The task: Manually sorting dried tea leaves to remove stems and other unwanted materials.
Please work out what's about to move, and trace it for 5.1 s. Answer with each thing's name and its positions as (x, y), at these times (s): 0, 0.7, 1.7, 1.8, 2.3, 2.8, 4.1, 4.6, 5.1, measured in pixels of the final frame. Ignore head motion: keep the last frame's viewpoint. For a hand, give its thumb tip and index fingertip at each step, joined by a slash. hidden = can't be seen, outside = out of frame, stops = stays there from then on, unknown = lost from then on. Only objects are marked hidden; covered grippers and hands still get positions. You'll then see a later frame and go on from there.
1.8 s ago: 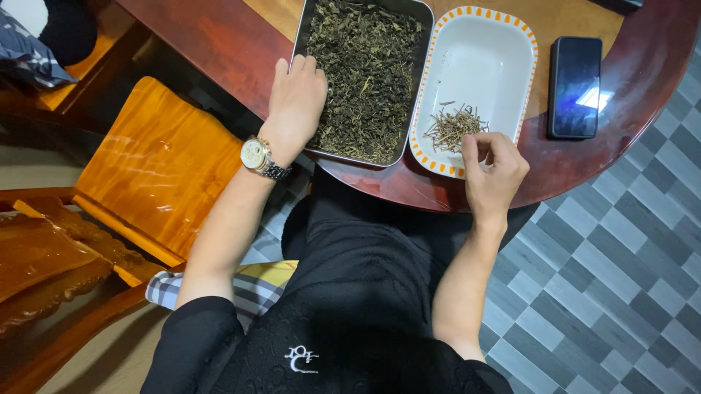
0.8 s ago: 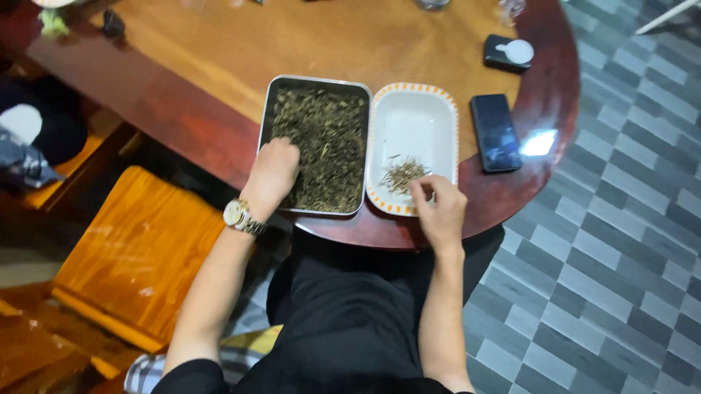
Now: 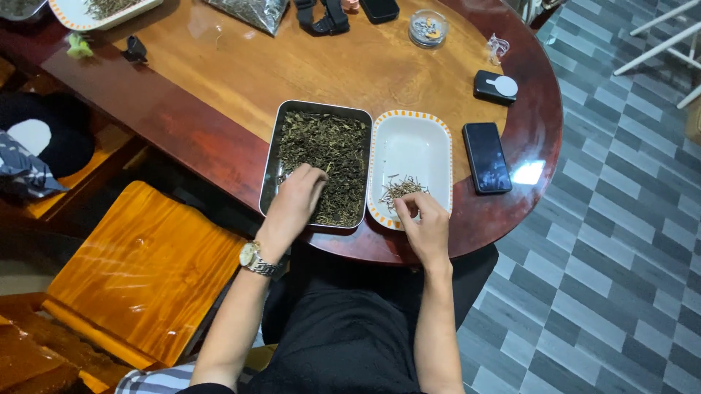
small dried tea leaf with stem: hidden hidden hidden hidden hidden hidden hidden (326, 148) (331, 172)
left hand: (323, 184)/(328, 180) (364, 215)/(373, 192) (320, 206)/(312, 184) (316, 208)/(306, 186) (293, 203)/(300, 192) (307, 198)/(303, 188) (331, 154)/(325, 148) (325, 146)/(324, 148) (332, 181)/(334, 178)
right hand: (395, 198)/(398, 206) (366, 206)/(368, 208) (407, 194)/(411, 194) (408, 195)/(412, 194) (407, 196)/(409, 195) (405, 195)/(407, 196) (406, 197)/(408, 199) (407, 195)/(408, 199) (363, 201)/(366, 194)

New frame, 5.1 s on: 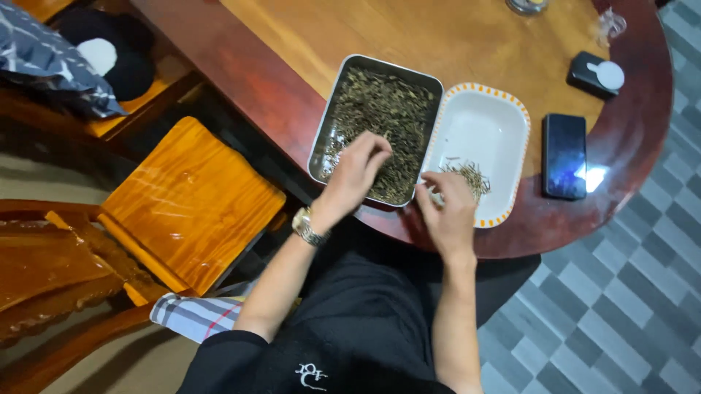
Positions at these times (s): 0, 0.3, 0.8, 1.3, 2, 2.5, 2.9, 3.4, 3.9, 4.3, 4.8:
small dried tea leaf with stem: (389, 144) (387, 163) (384, 160) (388, 162) (392, 164) (389, 163) (383, 161) (380, 159) (379, 153) (377, 153) (413, 161)
left hand: (388, 154)/(390, 152) (384, 163)/(386, 161) (380, 164)/(384, 163) (383, 162)/(389, 159) (386, 166)/(392, 164) (385, 165)/(390, 162) (380, 161)/(384, 156) (371, 161)/(379, 158) (373, 161)/(379, 154) (372, 160)/(378, 153) (409, 165)/(415, 159)
right hand: (417, 182)/(422, 175) (384, 170)/(388, 162) (383, 167)/(383, 160) (391, 167)/(391, 166) (392, 169)/(396, 172) (389, 167)/(391, 171) (386, 166)/(387, 165) (394, 165)/(394, 167) (390, 171)/(392, 171) (391, 170)/(393, 171) (473, 178)/(475, 176)

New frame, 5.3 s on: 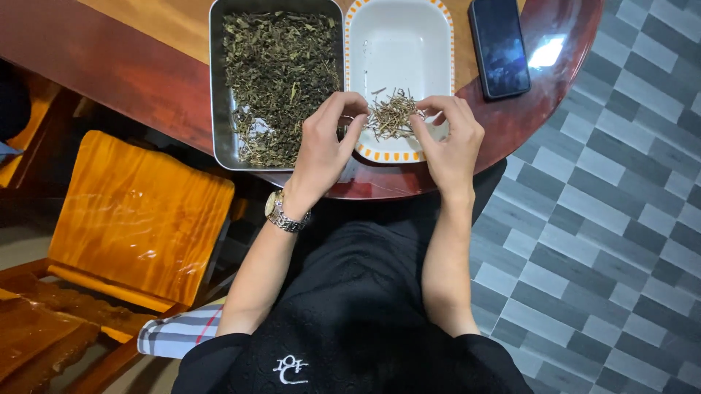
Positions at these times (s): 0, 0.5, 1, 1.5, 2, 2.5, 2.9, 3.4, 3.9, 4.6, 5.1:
small dried tea leaf with stem: (367, 115) (387, 123) hidden hidden hidden hidden hidden hidden hidden hidden hidden
left hand: (363, 115)/(367, 106) (384, 128)/(393, 120) (236, 91)/(235, 94) (216, 122)/(230, 126) (235, 100)/(238, 111) (314, 144)/(312, 131) (279, 117)/(275, 119) (270, 132)/(257, 127) (265, 135)/(256, 131) (282, 123)/(282, 113) (348, 143)/(354, 134)
right hand: (412, 111)/(417, 106) (388, 125)/(393, 126) (399, 117)/(402, 117) (392, 119)/(393, 121) (392, 120)/(392, 122) (324, 141)/(327, 138) (375, 117)/(375, 120) (402, 112)/(405, 106) (397, 113)/(397, 110) (361, 123)/(361, 119) (350, 129)/(353, 132)

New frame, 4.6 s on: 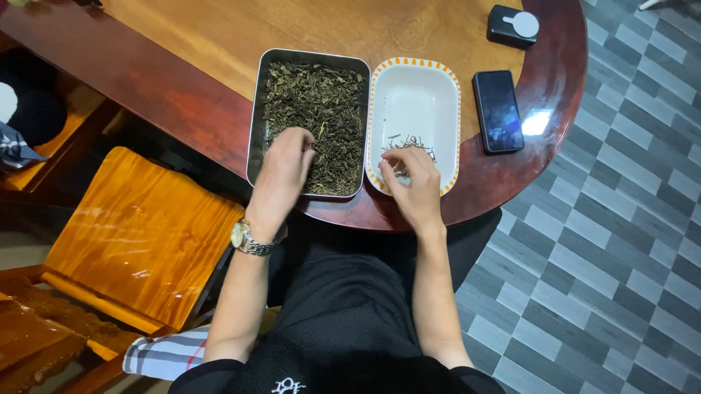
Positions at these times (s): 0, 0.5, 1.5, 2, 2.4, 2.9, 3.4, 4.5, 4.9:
left hand: (313, 154)/(314, 145) (369, 176)/(376, 169) (266, 153)/(272, 156) (256, 150)/(264, 156) (255, 158)/(267, 161) (265, 162)/(271, 155) (266, 160)/(259, 160) (272, 161)/(275, 164) (278, 163)/(280, 162)
right hand: (382, 160)/(382, 157) (371, 165)/(374, 168) (412, 153)/(410, 156) (412, 153)/(410, 155) (414, 152)/(412, 155) (410, 152)/(412, 152) stops

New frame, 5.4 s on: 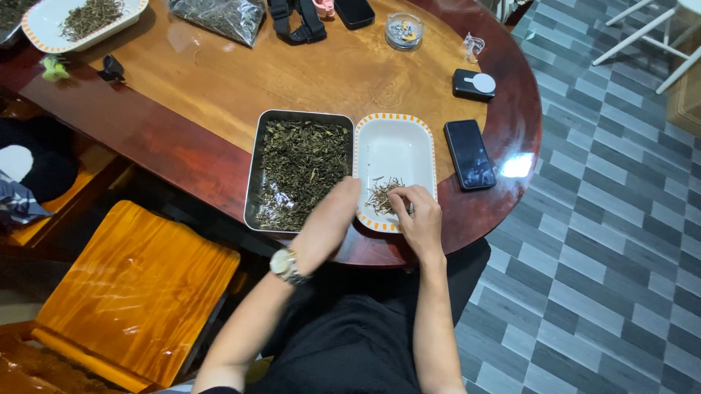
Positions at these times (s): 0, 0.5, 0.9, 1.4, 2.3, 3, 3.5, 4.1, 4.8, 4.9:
left hand: (363, 202)/(375, 184) (391, 203)/(391, 203) (389, 199)/(395, 198) (344, 168)/(346, 166) (268, 200)/(267, 204) (262, 200)/(267, 200) (274, 202)/(285, 193) (377, 197)/(371, 196) (376, 185)/(371, 189) (341, 174)/(337, 179)
right hand: (392, 194)/(389, 195) (397, 191)/(396, 198) (401, 191)/(400, 205) (392, 191)/(393, 198) (392, 195)/(393, 193) (389, 195)/(392, 191) (390, 196)/(393, 192) (388, 198)/(390, 192) (398, 193)/(397, 196) (402, 194)/(402, 202)

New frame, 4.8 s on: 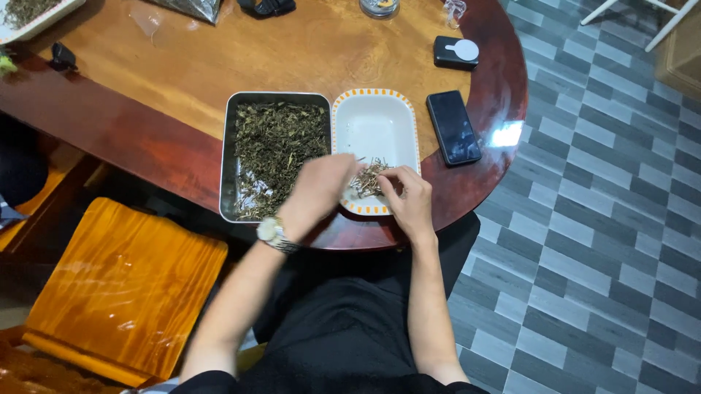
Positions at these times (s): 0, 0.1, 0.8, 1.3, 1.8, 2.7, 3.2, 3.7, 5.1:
left hand: (356, 169)/(351, 173) (319, 160)/(316, 165) (223, 180)/(236, 185) (243, 181)/(246, 185) (249, 187)/(255, 186) (247, 189)/(251, 183) (253, 180)/(255, 167) (262, 161)/(265, 164) (269, 185)/(261, 190)
right hand: (379, 175)/(379, 179) (384, 176)/(385, 185) (376, 174)/(387, 191) (374, 173)/(383, 186) (372, 176)/(379, 185) (370, 174)/(376, 184) (370, 175)/(376, 182) (372, 174)/(376, 185) (343, 175)/(340, 176)

